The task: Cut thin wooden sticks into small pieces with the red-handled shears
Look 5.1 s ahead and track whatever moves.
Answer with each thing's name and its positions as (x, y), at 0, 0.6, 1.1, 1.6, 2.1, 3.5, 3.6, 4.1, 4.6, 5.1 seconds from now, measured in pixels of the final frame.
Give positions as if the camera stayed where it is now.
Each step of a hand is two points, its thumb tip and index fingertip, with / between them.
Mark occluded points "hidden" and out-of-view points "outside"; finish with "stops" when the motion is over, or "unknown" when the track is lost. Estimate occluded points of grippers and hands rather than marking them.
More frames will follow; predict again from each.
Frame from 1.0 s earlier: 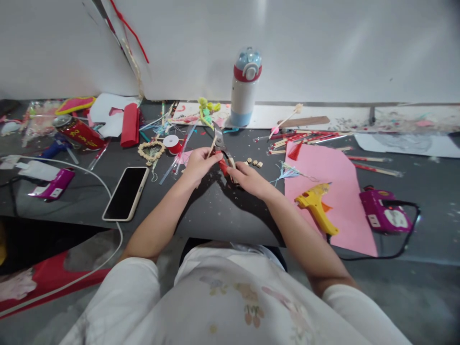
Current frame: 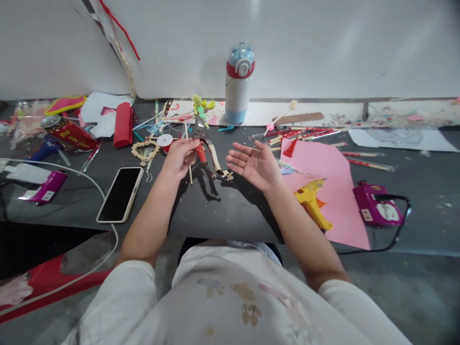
red-handled shears: (203, 149) (216, 165) (224, 177) (220, 173) (220, 170) (207, 159) (208, 159) (209, 160) (213, 160) (219, 161)
thin wooden stick: (188, 153) (199, 160) (214, 162) (209, 159) (206, 156) (189, 156) (189, 156) (190, 157) (196, 159) (205, 153)
left hand: (202, 143)/(202, 146) (217, 159)/(212, 161) (225, 173)/(221, 174) (222, 169)/(218, 170) (221, 165)/(216, 166) (206, 151)/(198, 154) (207, 151)/(198, 154) (208, 152)/(199, 155) (213, 156)/(209, 158) (219, 158)/(218, 158)
right hand: (255, 138)/(233, 149) (236, 155)/(236, 151) (241, 149)/(241, 152) (247, 152)/(245, 154) (239, 158)/(236, 161) (244, 164)/(239, 167) (243, 165)/(239, 168) (240, 165)/(238, 168) (232, 162)/(229, 161) (227, 170)/(230, 173)

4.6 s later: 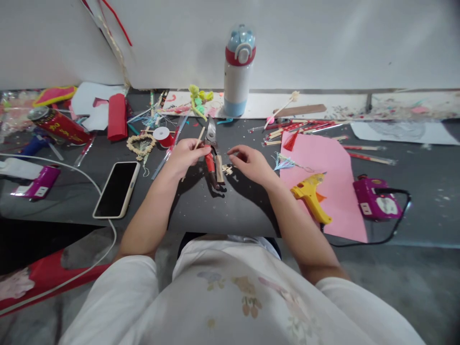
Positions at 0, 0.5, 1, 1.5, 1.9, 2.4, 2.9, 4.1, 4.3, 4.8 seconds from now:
thin wooden stick: (193, 152) (203, 146) (199, 149) (203, 153) (206, 143) (189, 129) (193, 130) (191, 137) stops
left hand: (212, 150)/(208, 152) (217, 152)/(216, 151) (216, 150)/(214, 152) (222, 151)/(218, 155) (215, 141)/(216, 153) (191, 132)/(196, 133) (194, 134)/(199, 135) (196, 139)/(199, 133) stops
right hand: (232, 156)/(228, 155) (226, 164)/(229, 168) (231, 160)/(227, 155) (217, 164)/(219, 167) (220, 160)/(220, 165) (220, 169)/(221, 170) (217, 175)/(217, 174) (219, 172)/(218, 171) stops

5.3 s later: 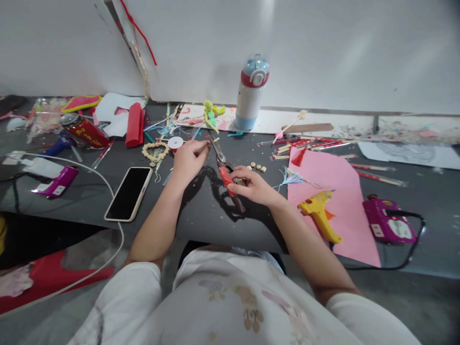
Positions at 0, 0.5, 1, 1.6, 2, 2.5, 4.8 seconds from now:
red-handled shears: (224, 170) (224, 170) (224, 169) (224, 169) (224, 169) (225, 169) (230, 156)
thin wooden stick: (206, 147) (205, 147) (205, 147) (206, 148) (206, 148) (206, 148) (192, 143)
left hand: (207, 149)/(211, 144) (209, 149)/(212, 145) (208, 150)/(212, 145) (209, 150)/(211, 145) (209, 150)/(213, 146) (209, 151)/(213, 147) (232, 161)/(231, 154)

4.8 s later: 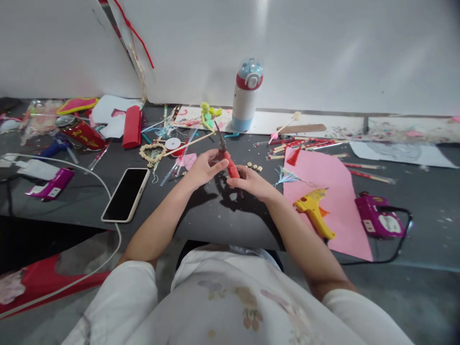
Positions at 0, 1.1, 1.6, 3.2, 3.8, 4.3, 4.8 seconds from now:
red-handled shears: (226, 156) (224, 165) (224, 166) (225, 159) (224, 159) (218, 162) (215, 166)
thin wooden stick: (190, 144) (206, 144) (204, 145) (194, 138) (194, 139) (202, 134) (193, 142)
left hand: (229, 161)/(228, 154) (208, 149)/(210, 149) (206, 148)/(206, 157) (232, 165)/(228, 168) (235, 167)/(233, 171) (199, 143)/(200, 136) (194, 146)/(201, 142)
right hand: (226, 180)/(230, 177) (230, 188)/(237, 183) (230, 192)/(236, 183) (224, 181)/(226, 179) (223, 181)/(224, 178) (221, 190)/(228, 177) (223, 191)/(229, 166)

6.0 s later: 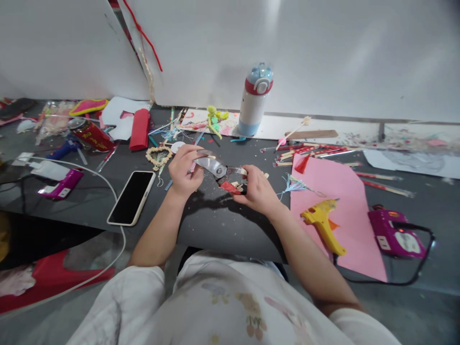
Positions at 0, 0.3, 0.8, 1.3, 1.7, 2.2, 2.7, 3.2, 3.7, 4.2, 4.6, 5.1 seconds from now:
left hand: (201, 162)/(204, 155) (202, 160)/(205, 153) (203, 154)/(208, 152) (201, 154)/(208, 155) (200, 154)/(205, 160) (206, 155)/(209, 158) (206, 154)/(208, 158) (204, 153)/(210, 156) (204, 156)/(208, 162) (203, 155)/(208, 160) (204, 154)/(209, 157) (207, 155)/(210, 157)
right hand: (232, 194)/(237, 170) (231, 195)/(236, 171) (228, 200)/(233, 174) (226, 201)/(232, 181) (226, 201)/(233, 184) (226, 202)/(232, 184) (226, 202)/(235, 188) stops

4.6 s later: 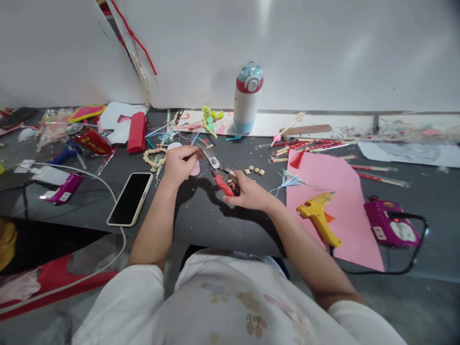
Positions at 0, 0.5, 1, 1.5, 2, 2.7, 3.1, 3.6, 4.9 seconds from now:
left hand: (198, 153)/(204, 155) (201, 154)/(204, 156) (200, 154)/(204, 154) (196, 156)/(201, 162) (197, 155)/(200, 163) (198, 158)/(200, 166) (198, 158)/(200, 165) (199, 159)/(197, 168) (201, 156)/(200, 165)

